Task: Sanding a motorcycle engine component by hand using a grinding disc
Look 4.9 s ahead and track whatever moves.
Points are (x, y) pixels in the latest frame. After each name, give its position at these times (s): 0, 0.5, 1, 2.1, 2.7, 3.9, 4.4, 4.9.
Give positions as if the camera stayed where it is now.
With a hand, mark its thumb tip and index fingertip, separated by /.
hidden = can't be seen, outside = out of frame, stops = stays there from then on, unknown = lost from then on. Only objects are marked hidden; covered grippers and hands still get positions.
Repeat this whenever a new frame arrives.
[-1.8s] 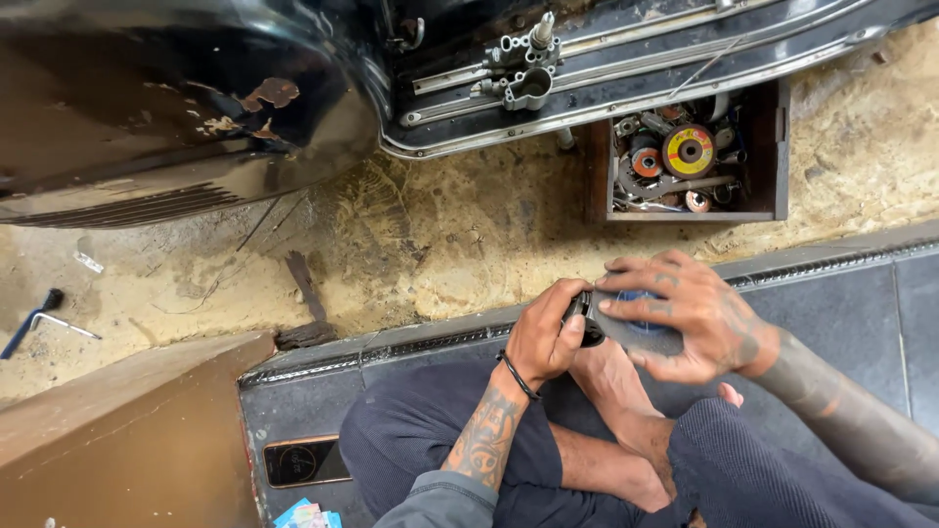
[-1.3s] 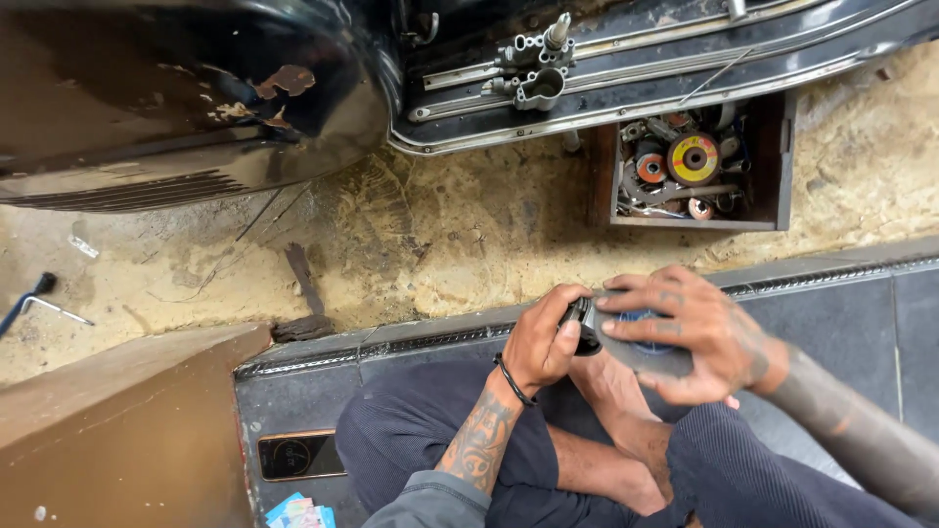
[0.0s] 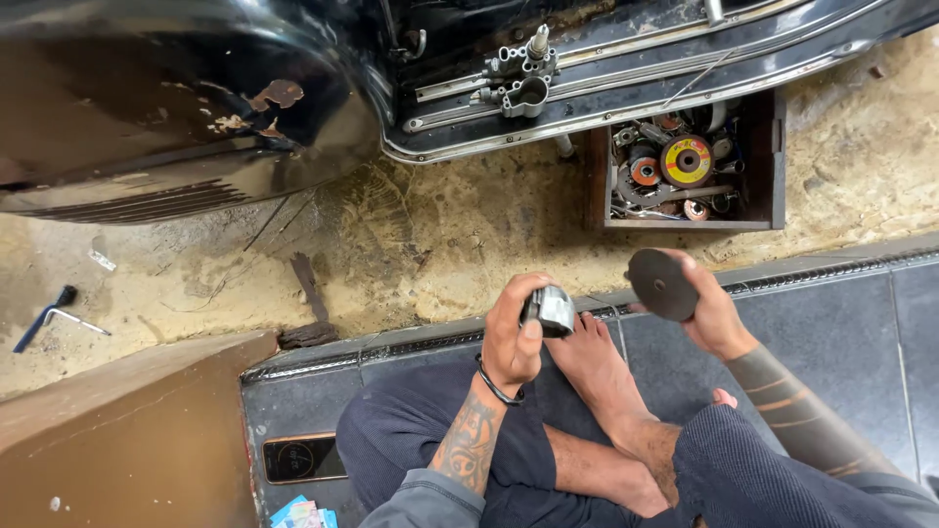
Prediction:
gray metal engine housing: (549, 309) (522, 290) (541, 304) (556, 325) (560, 331) (543, 312) stops
gray grinding disc with blue label: (662, 285) (630, 308) (586, 357) (622, 344) (616, 366) (590, 343) (592, 294) (603, 300)
left hand: (527, 325)/(547, 282) (487, 278)/(499, 256) (515, 280)/(538, 264) (542, 318)/(573, 272) (554, 329)/(583, 284) (526, 288)/(548, 266) (527, 275)/(555, 274) (525, 270)/(559, 258)
right hand: (682, 260)/(648, 247) (644, 313)/(624, 279) (571, 378)/(556, 358) (628, 351)/(590, 339) (610, 374)/(581, 359) (579, 372)/(562, 354) (611, 300)/(580, 278) (612, 307)/(592, 288)

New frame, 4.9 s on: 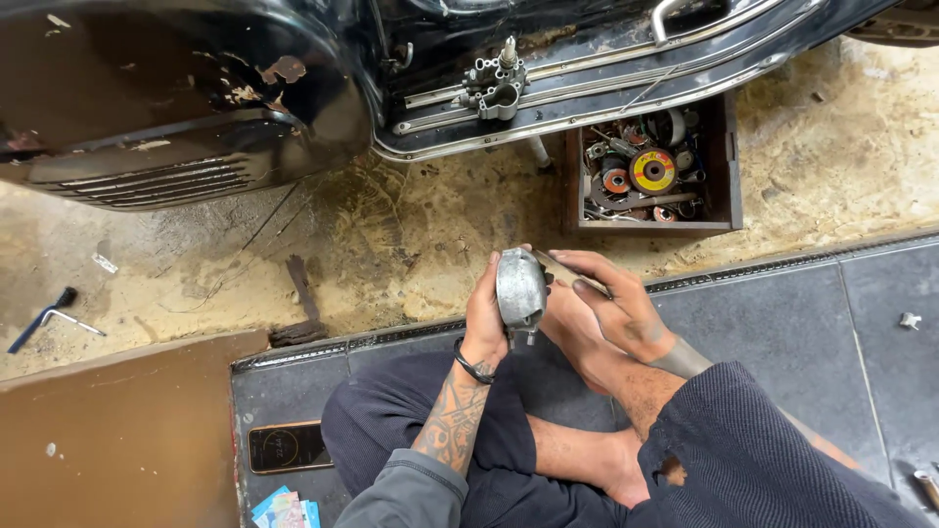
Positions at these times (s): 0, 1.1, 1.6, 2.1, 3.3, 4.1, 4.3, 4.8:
gray metal engine housing: (519, 289) (519, 240) (506, 229) (535, 221) (550, 247) (545, 230) (545, 233) (547, 247)
gray grinding disc with blue label: (568, 274) (619, 275) (661, 180) (746, 270) (569, 230) (584, 234) stops
left hand: (500, 253)/(531, 244) (512, 206)/(522, 210) (493, 202)/(504, 204) (525, 189)/(548, 197) (545, 210)/(574, 221) (538, 196)/(560, 204) (538, 200)/(556, 208) (544, 216)/(562, 215)
right hand: (577, 280)/(558, 263) (621, 288)/(618, 252) (666, 195)/(652, 166) (613, 219)/(649, 216) (548, 276)/(542, 228) (563, 283)/(548, 215) (567, 273)/(560, 204) (566, 283)/(560, 207)

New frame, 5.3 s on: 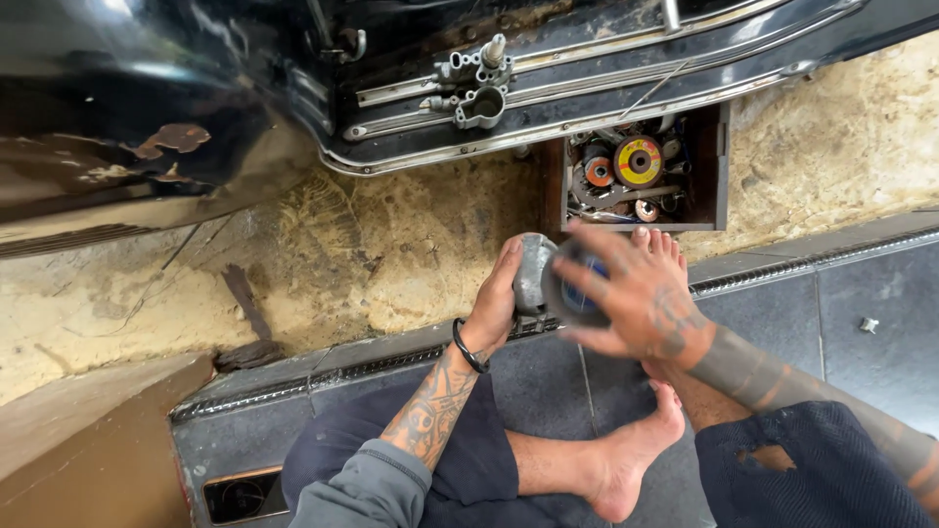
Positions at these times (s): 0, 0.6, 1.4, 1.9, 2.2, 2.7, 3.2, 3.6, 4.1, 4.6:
gray grinding disc with blue label: (581, 283) (569, 304) (585, 280) (593, 286) (604, 294) (583, 308) (564, 318) (568, 315) stops
left hand: (520, 244)/(541, 232) (525, 251)/(546, 234) (533, 265)/(554, 244) (532, 268)/(561, 247) (528, 275)/(563, 253) (508, 260)/(542, 242) (509, 252)/(547, 240) (506, 248)/(547, 239) (505, 249)/(546, 242) (495, 241)/(544, 231)
right hand: (561, 336)/(553, 266) (562, 357)/(532, 290) (568, 332)/(552, 260) (571, 337)/(559, 267) (589, 337)/(573, 269) (574, 370)/(554, 302) (553, 369)/(541, 310) (562, 364)/(543, 305) (557, 365)/(539, 295) (561, 362)/(541, 297)

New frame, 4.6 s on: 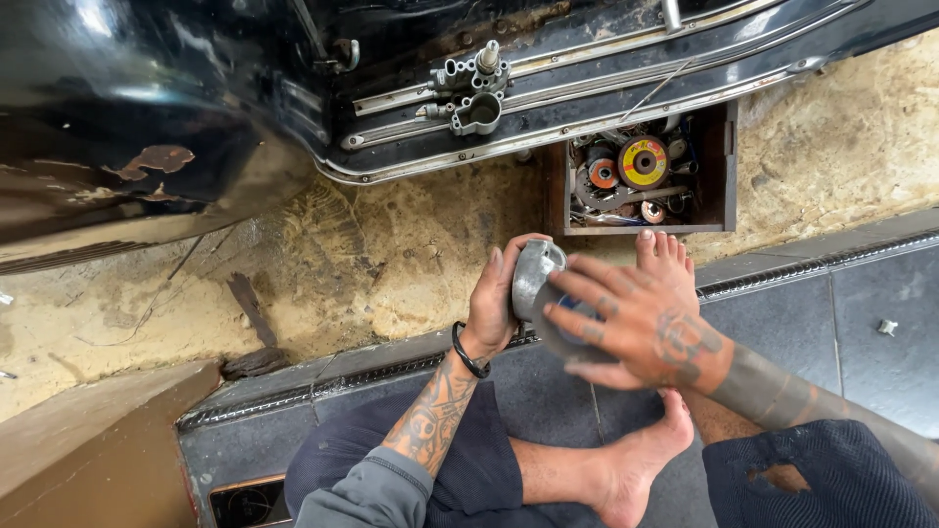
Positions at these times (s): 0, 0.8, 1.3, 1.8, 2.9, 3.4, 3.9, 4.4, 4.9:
gray metal engine housing: (534, 279) (532, 277) (544, 274) (551, 276) (546, 276) (547, 275) (557, 279) stops
gray grinding disc with blue label: (574, 318) (590, 283) (600, 306) (600, 309) (602, 298) (602, 294) (615, 281) (609, 296) (607, 296)
left hand: (495, 248)/(545, 236) (500, 260)/(536, 232) (549, 308)/(551, 233) (568, 314)/(558, 240) (576, 313)/(557, 238) (576, 311)/(557, 238) (585, 318)/(563, 240) (582, 314)/(561, 240) (576, 312)/(558, 238)
right hand: (562, 372)/(540, 306) (572, 323)/(566, 259) (580, 357)/(566, 292) (578, 362)/(566, 292) (575, 343)/(572, 269) (577, 341)/(576, 267) (594, 321)/(590, 255) (581, 337)/(580, 269) (579, 335)/(575, 265)

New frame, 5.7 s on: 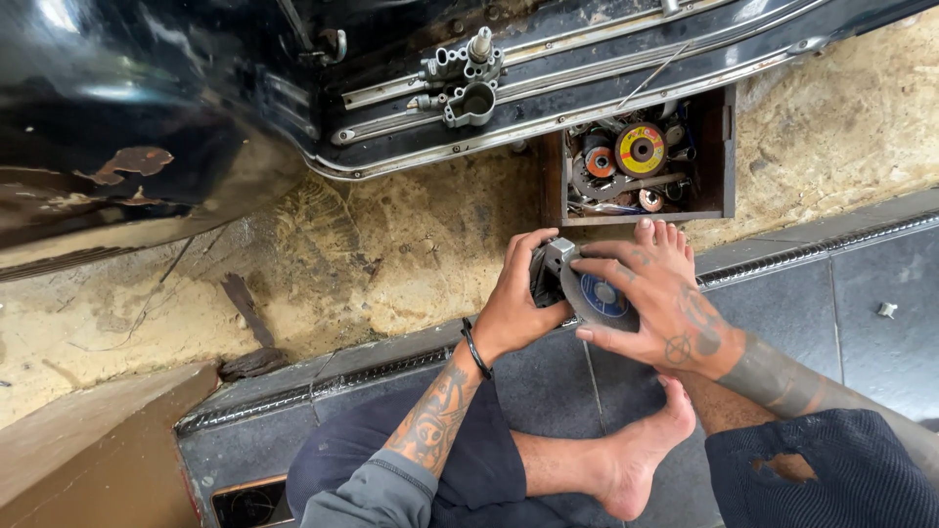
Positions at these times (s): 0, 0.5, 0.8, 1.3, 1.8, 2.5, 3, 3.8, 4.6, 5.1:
gray grinding disc with blue label: (603, 293) (601, 291) (606, 283) (606, 281) (602, 278) (606, 288) (602, 287) (599, 292) (619, 263) (620, 261)
right hand: (575, 336)/(569, 262) (574, 334)/(570, 259) (579, 313)/(577, 250) (579, 311)/(580, 249) (579, 313)/(579, 249) (581, 328)/(575, 262) (579, 327)/(577, 260) (574, 337)/(567, 269) (599, 287)/(598, 238) (599, 299)/(597, 242)

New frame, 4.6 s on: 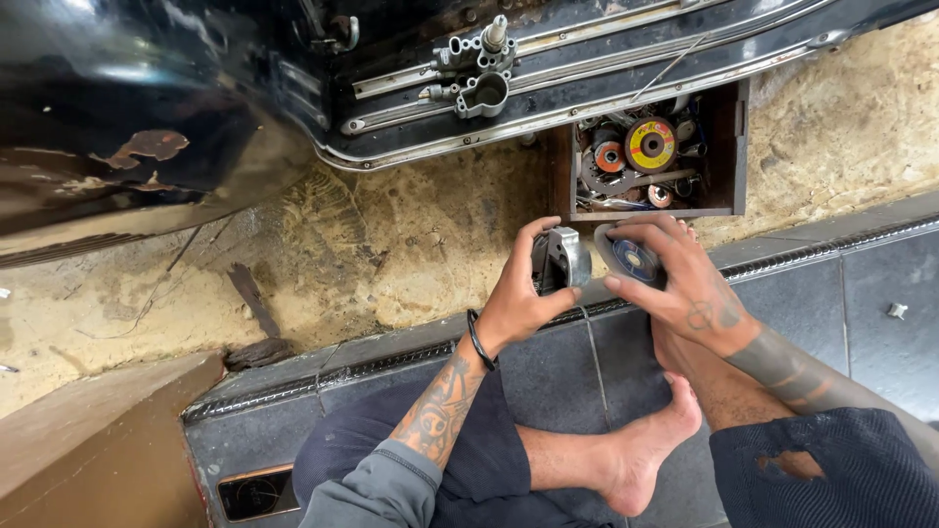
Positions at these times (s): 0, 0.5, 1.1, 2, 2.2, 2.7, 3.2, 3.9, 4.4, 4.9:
gray metal engine housing: (560, 261) (566, 271) (557, 272) (556, 251) (542, 255) (566, 273) (571, 270) (560, 270) (542, 262) (535, 253)
gray grinding disc with blue label: (631, 258) (631, 257) (610, 293) (629, 253) (645, 270) (607, 299) (612, 288) (595, 272) (574, 294) (564, 277)
left hand: (577, 298)/(560, 221) (574, 305)/(567, 232) (570, 305)/(571, 231) (573, 284)/(546, 213) (537, 258)/(533, 209) (570, 249)/(576, 238) (580, 252)/(584, 236) (557, 232)/(571, 227) (541, 231)/(556, 231) (530, 222)/(544, 221)
right hand: (610, 283)/(609, 233) (610, 295)/(608, 237) (591, 341)/(577, 276) (629, 273)/(625, 234) (633, 293)/(630, 239) (596, 342)/(581, 274) (604, 336)/(592, 254) (579, 314)/(575, 235) (561, 338)/(545, 265) (551, 325)/(536, 248)

